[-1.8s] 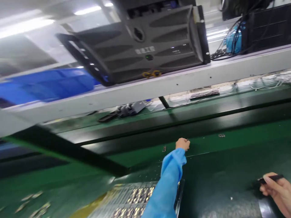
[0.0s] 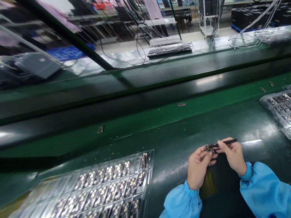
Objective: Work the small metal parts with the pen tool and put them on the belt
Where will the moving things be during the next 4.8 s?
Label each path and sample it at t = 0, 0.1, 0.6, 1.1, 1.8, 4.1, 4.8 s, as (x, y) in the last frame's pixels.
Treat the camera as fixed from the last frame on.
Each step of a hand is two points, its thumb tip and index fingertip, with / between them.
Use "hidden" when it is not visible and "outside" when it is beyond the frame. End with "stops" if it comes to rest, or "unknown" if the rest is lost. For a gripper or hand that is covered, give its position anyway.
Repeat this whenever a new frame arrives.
black pen-like tweezers: (225, 143) (225, 143) (224, 144) (224, 160) (227, 144) hidden (225, 165)
small metal part: (210, 149) (210, 149) (210, 150) (208, 151) (189, 108) (170, 111) (170, 111)
small metal part: (182, 104) (182, 104) (182, 104) (182, 104) (182, 104) (120, 109) hidden
left hand: (214, 152)/(211, 147) (214, 152)/(211, 147) (211, 149)/(211, 149) (210, 150)/(211, 150) (188, 106)/(190, 107) (130, 106)/(133, 106) (221, 217)/outside
right hand: (219, 142)/(219, 145) (218, 142)/(218, 144) (219, 143)/(218, 145) (217, 160)/(214, 158) (220, 145)/(218, 141) unknown

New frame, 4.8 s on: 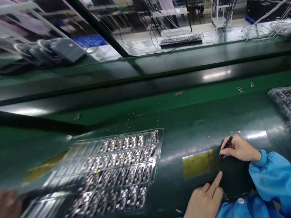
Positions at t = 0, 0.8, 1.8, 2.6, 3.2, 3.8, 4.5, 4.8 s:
black pen-like tweezers: (226, 147) (225, 151) (229, 135) (229, 135) (228, 136) (235, 134) (225, 146) (224, 151)
small metal part: hidden hidden (212, 135) (214, 132) (213, 133) (200, 121) (165, 98) (165, 98)
left hand: (218, 193)/(220, 198) (216, 193)/(217, 197) (215, 141)/(212, 138) (215, 141)/(211, 138) (215, 141)/(211, 140) (202, 126)/(198, 125) (202, 161)/(205, 160) (215, 182)/(219, 169)
right hand: (219, 152)/(222, 151) (218, 157)/(222, 156) (224, 133)/(225, 135) (223, 132)/(224, 136) (223, 134)/(222, 137) (229, 134)/(227, 129) (218, 149)/(218, 150) (218, 156)/(218, 157)

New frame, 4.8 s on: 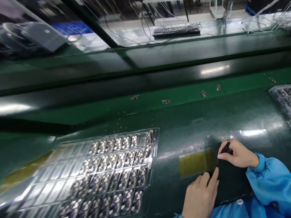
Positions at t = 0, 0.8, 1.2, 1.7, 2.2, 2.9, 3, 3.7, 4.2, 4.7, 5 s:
black pen-like tweezers: (224, 151) (232, 143) (230, 137) (232, 127) (228, 137) (234, 132) (232, 132) (230, 132) (230, 132) (233, 135) (233, 133)
small metal part: (204, 93) (204, 93) (204, 93) (193, 93) (186, 93) (227, 132) (226, 132) (222, 132) (223, 132) (221, 132) (213, 112)
yellow film sheet: (197, 163) (196, 162) (204, 160) stops
left hand: (214, 183)/(218, 169) (209, 176)/(213, 162) (196, 114)/(193, 116) unknown
right hand: (218, 156)/(218, 158) (225, 148)/(225, 149) (225, 137)/(225, 139) (222, 133)/(220, 133) (224, 136)/(224, 136) (231, 129)/(229, 131) (229, 128)/(226, 131) (226, 129)/(224, 132) (225, 129)/(223, 132) (227, 134)/(225, 131) (228, 133)/(227, 129)

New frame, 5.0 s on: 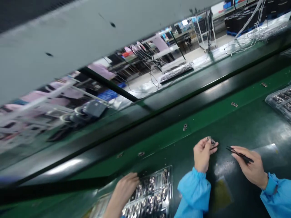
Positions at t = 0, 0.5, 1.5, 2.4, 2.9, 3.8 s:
black pen-like tweezers: (240, 155) (231, 159) (236, 169) (225, 162) (225, 162) (234, 147)
small metal part: (211, 142) (182, 126) (152, 149) stops
small metal part: (185, 127) (185, 127) hidden hidden hidden (201, 173)
yellow film sheet: (218, 195) (216, 195) (212, 196) (213, 198) (212, 198) (209, 199)
left hand: (212, 138)/(211, 139) (183, 125)/(180, 126) outside/(224, 213) (227, 207)/(232, 206) (227, 207)/(232, 208) (213, 167)/(212, 162)
right hand: (235, 155)/(233, 151) (227, 161)/(224, 156) (230, 173)/(232, 173) (220, 169)/(223, 167) (218, 168)/(223, 166) (231, 144)/(233, 144)

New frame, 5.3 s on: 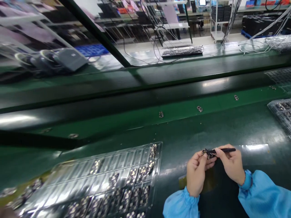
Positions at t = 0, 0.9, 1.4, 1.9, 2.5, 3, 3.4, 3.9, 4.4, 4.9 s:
black pen-like tweezers: (223, 151) (223, 148) (220, 155) (220, 154) (224, 148) (222, 146) (231, 140) (226, 144) (224, 145) (224, 145)
small metal part: (209, 153) (174, 113) (154, 115) stops
small metal part: (199, 108) (199, 108) (199, 108) (199, 108) (199, 108) (193, 113) (188, 116) (219, 151) (214, 150) (215, 149)
yellow film sheet: (198, 182) (198, 182) (198, 181) (197, 182) (203, 180) stops
left hand: (208, 153)/(209, 154) (175, 118)/(174, 118) (212, 188)/(214, 173) (212, 184)/(213, 171) (186, 127)/(184, 130) (174, 112)/(171, 112) (181, 117)/(180, 116) (214, 151)/(210, 146) (216, 151)/(214, 148) (215, 152)/(214, 148)
right hand: (217, 150)/(216, 151) (219, 150)/(217, 150) (215, 158)/(215, 159) (214, 157)/(216, 157) (220, 146)/(221, 149) (219, 143)/(220, 145) (228, 138)/(225, 140) (223, 141)/(221, 143) (220, 143)/(220, 146) (220, 143)/(219, 147)

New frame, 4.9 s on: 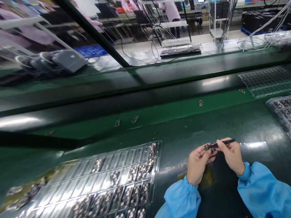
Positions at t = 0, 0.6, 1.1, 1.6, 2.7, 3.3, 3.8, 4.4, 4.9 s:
black pen-like tweezers: (222, 144) (228, 143) (223, 143) (217, 156) (219, 153) (219, 148) (223, 146) (223, 140) (222, 141)
small metal part: (209, 148) (203, 142) (167, 111) (140, 116) stops
small metal part: (201, 103) (201, 103) (201, 103) (201, 103) (201, 103) (174, 107) (166, 108) (210, 145) (210, 146)
left hand: (213, 150)/(212, 146) (202, 142)/(203, 140) (169, 111)/(166, 108) (209, 199)/(213, 189) (210, 185)/(213, 171) (182, 108)/(179, 108) (175, 113)/(176, 112) (212, 147)/(209, 143) (213, 147)/(210, 143)
right hand: (218, 141)/(217, 145) (222, 144)/(220, 140) (217, 144)/(215, 143) (212, 157)/(215, 158) (212, 154)/(216, 155) (216, 145)/(218, 148) (220, 144)/(219, 146) (220, 137)/(220, 139) (218, 138)/(218, 141)

